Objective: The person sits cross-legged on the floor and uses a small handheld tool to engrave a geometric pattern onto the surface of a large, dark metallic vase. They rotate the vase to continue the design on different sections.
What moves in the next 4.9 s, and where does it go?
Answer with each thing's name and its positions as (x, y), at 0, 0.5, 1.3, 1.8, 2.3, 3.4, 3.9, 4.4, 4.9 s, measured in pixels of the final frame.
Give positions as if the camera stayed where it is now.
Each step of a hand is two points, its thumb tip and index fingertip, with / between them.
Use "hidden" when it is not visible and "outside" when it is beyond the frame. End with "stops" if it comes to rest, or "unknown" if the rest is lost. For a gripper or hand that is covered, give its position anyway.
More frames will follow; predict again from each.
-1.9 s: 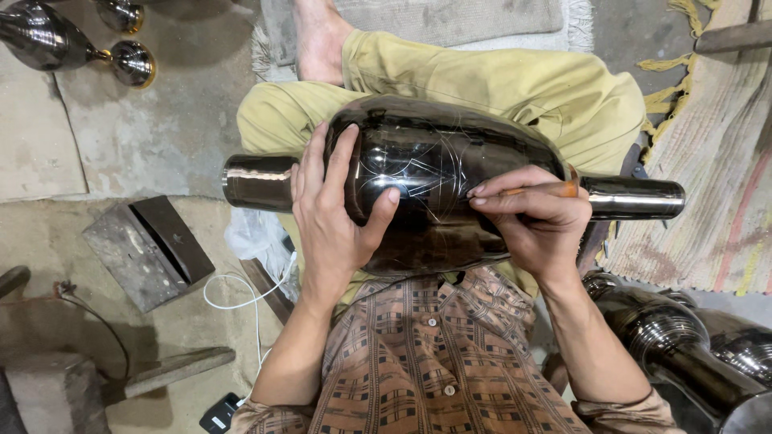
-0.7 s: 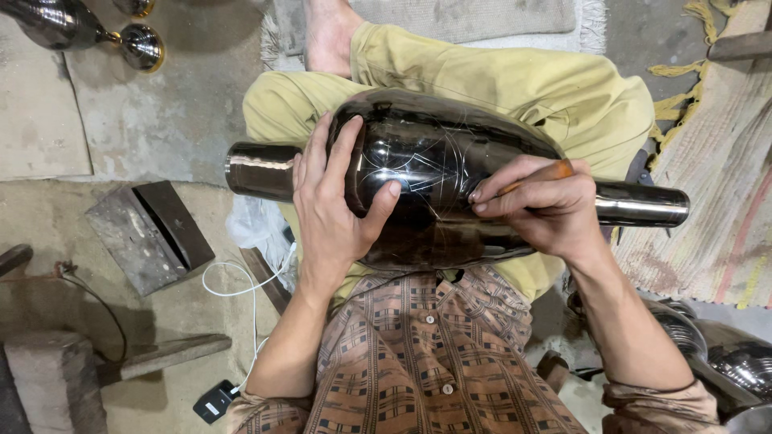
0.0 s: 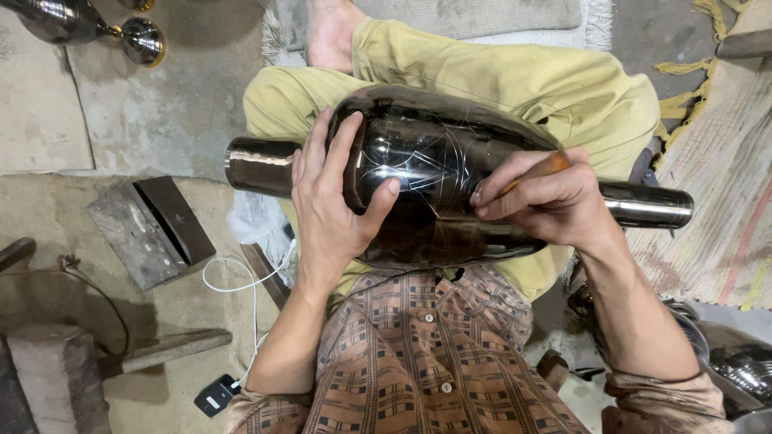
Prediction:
large dark metallic vase: (448, 177) (449, 178) (450, 180) (450, 182) (452, 187) (447, 195) (454, 177) stops
orange-handled engraving tool: (525, 178) (521, 179) (518, 179) (525, 177) (748, 225) (732, 243) (550, 190) (548, 187) (543, 193)
left hand: (400, 181)/(353, 115) (401, 182)/(354, 115) (401, 183)/(353, 117) (401, 185)/(353, 118) (300, 201)/(271, 143) (284, 178)/(214, 157) (371, 188)/(333, 138) stops
right hand: (494, 212)/(489, 215) (501, 218)/(493, 220) (501, 217)/(490, 221) (503, 211)/(498, 220) (709, 192)/(726, 188) (710, 206)/(719, 203) (498, 173)/(522, 157) (496, 167)/(506, 158) (498, 170)/(504, 164)

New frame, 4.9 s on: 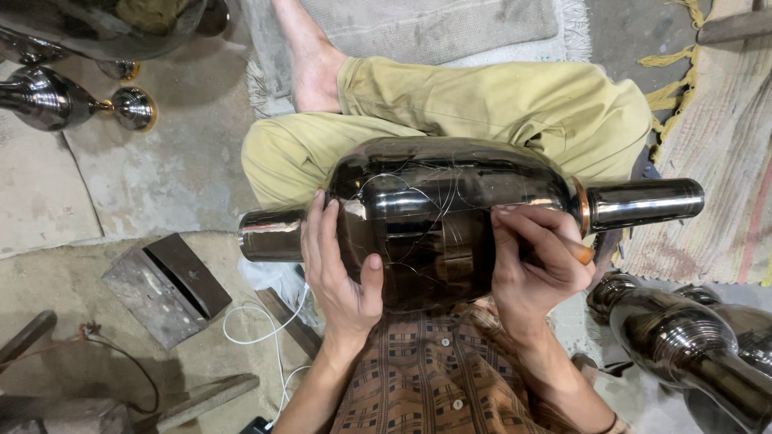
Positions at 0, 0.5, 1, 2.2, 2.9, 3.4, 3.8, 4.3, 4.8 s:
orange-handled engraving tool: (548, 236) (547, 233) (543, 233) (540, 233) (537, 228) (534, 228) (532, 223) stops
right hand: (498, 214)/(504, 211) (495, 212)/(503, 209) (494, 216)/(495, 211) (488, 219)/(489, 216) (487, 221)/(487, 216) (484, 224)/(482, 222) (485, 225)/(481, 220) (482, 229)/(478, 224) (475, 226)/(477, 225)

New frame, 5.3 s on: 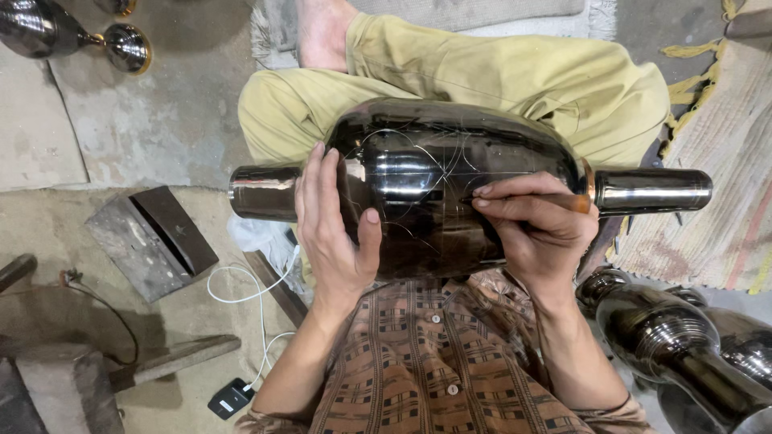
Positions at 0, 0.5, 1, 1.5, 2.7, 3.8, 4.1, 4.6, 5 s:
large dark metallic vase: (452, 189) (453, 193) (455, 195) (455, 195) (456, 204) (452, 200) stops
orange-handled engraving tool: (539, 200) (540, 202) (539, 202) (540, 198) (770, 234) (752, 235) (586, 233) (547, 208) (545, 210)
left hand: (372, 205)/(329, 150) (373, 206)/(330, 152) (373, 207)/(331, 153) (375, 208)/(333, 154) (254, 207)/(209, 188) (343, 254)/(274, 197) (386, 256)/(335, 197) (387, 243)/(336, 188) (386, 244)/(337, 188)
right hand: (481, 202)/(482, 204) (483, 210)/(482, 212) (487, 213)/(485, 217) (493, 214)/(487, 215) (714, 203)/(714, 206) (713, 207)/(730, 197) (539, 216)/(559, 200) (490, 194)/(510, 177) (489, 192)/(500, 190)

